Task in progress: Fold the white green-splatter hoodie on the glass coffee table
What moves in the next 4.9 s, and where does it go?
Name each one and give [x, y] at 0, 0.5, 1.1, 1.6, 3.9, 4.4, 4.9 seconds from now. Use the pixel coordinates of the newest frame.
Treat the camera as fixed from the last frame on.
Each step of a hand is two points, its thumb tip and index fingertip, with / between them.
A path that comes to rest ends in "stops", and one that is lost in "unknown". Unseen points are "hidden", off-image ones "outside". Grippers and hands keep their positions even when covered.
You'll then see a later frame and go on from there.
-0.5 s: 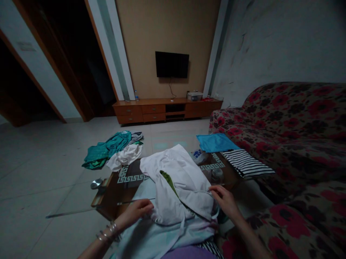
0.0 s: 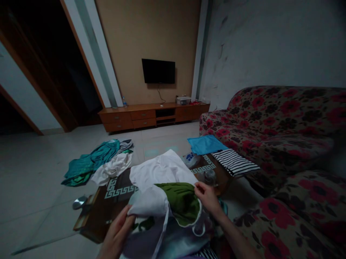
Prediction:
white hoodie with green splatter print: [165, 194] [157, 194] [157, 200] [155, 204] [155, 175] [155, 175] [164, 174]
left hand: [135, 216]/[139, 209] [121, 201]/[125, 193] [131, 217]/[132, 218] [134, 214]/[135, 218] unknown
right hand: [195, 190]/[193, 192] [199, 156]/[198, 154] [190, 190]/[189, 189] [181, 198]/[182, 199] [194, 159]/[192, 159] [203, 175]/[202, 175] [210, 174]/[208, 173]

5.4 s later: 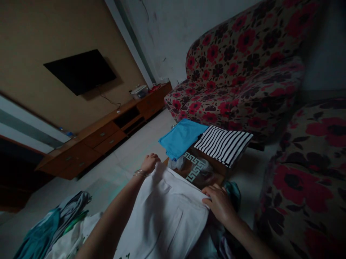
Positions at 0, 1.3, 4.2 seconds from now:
white hoodie with green splatter print: [162, 219] outside [149, 208]
left hand: [155, 163]/[160, 164] outside [151, 155]/[152, 150]
right hand: [205, 199]/[202, 196] outside [206, 187]/[201, 184]

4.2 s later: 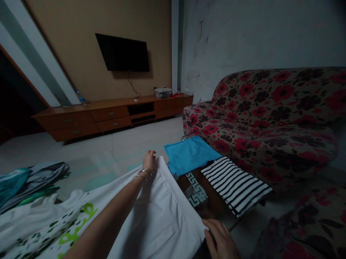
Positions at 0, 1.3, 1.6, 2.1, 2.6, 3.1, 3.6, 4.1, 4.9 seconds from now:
white hoodie with green splatter print: [127, 219] hidden [114, 244] [114, 235] [116, 237] [103, 249] [101, 252] [101, 252] [96, 254]
pile of teal, white and grey clothes: [27, 189] [27, 189] [27, 189] [27, 189] [27, 189] outside outside outside outside

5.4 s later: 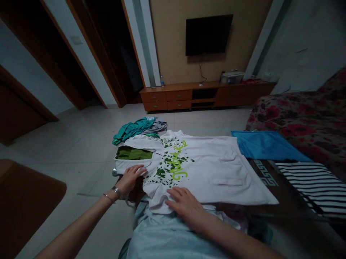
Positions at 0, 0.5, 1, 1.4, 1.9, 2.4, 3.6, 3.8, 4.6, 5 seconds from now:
white hoodie with green splatter print: [187, 169] [180, 174] [183, 172] [184, 174] [186, 171] [186, 169] [185, 167] [185, 168] [186, 168] [187, 166]
left hand: [132, 180]/[146, 171] [124, 177]/[131, 177] [159, 180]/[160, 169] [176, 167]/[175, 157] [179, 141]/[179, 140] [175, 131]/[174, 130] [191, 137]/[188, 133] [191, 137]/[188, 133] [192, 139]/[190, 133] [191, 137]/[189, 132]
right hand: [174, 210]/[168, 203] [183, 224]/[178, 213] [248, 186]/[248, 177] [216, 164]/[215, 157] [219, 143]/[217, 144] [221, 136]/[219, 135] [208, 135]/[206, 134] [209, 138]/[210, 134] [212, 136]/[214, 132] [219, 140]/[220, 135]

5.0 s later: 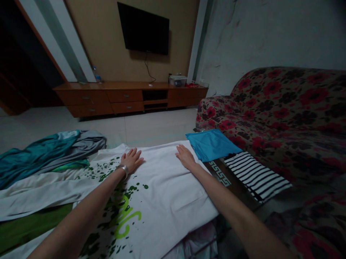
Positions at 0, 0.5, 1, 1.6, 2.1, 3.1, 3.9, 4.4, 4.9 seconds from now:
white hoodie with green splatter print: [146, 196] [140, 209] [135, 222] [134, 238] [137, 239] [134, 252] [144, 237] [144, 249] [137, 241]
left hand: [143, 157]/[140, 151] [126, 218]/[130, 197] outside outside outside outside [26, 235]/[34, 234] [101, 210]/[106, 183] [82, 247]/[100, 235]
right hand: [178, 154]/[178, 147] [205, 194]/[200, 184] [200, 202]/[196, 190] [232, 220]/[227, 207] outside outside outside outside outside

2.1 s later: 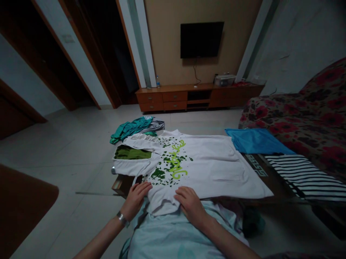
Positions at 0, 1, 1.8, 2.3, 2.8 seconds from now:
left hand: [141, 195]/[152, 187] [131, 188]/[129, 178] [145, 148]/[146, 149] [175, 143]/[178, 132] [163, 160]/[168, 160]
right hand: [182, 203]/[173, 199] [171, 214]/[170, 208] [172, 211]/[171, 209] [172, 211]/[172, 208] [188, 199]/[185, 195]

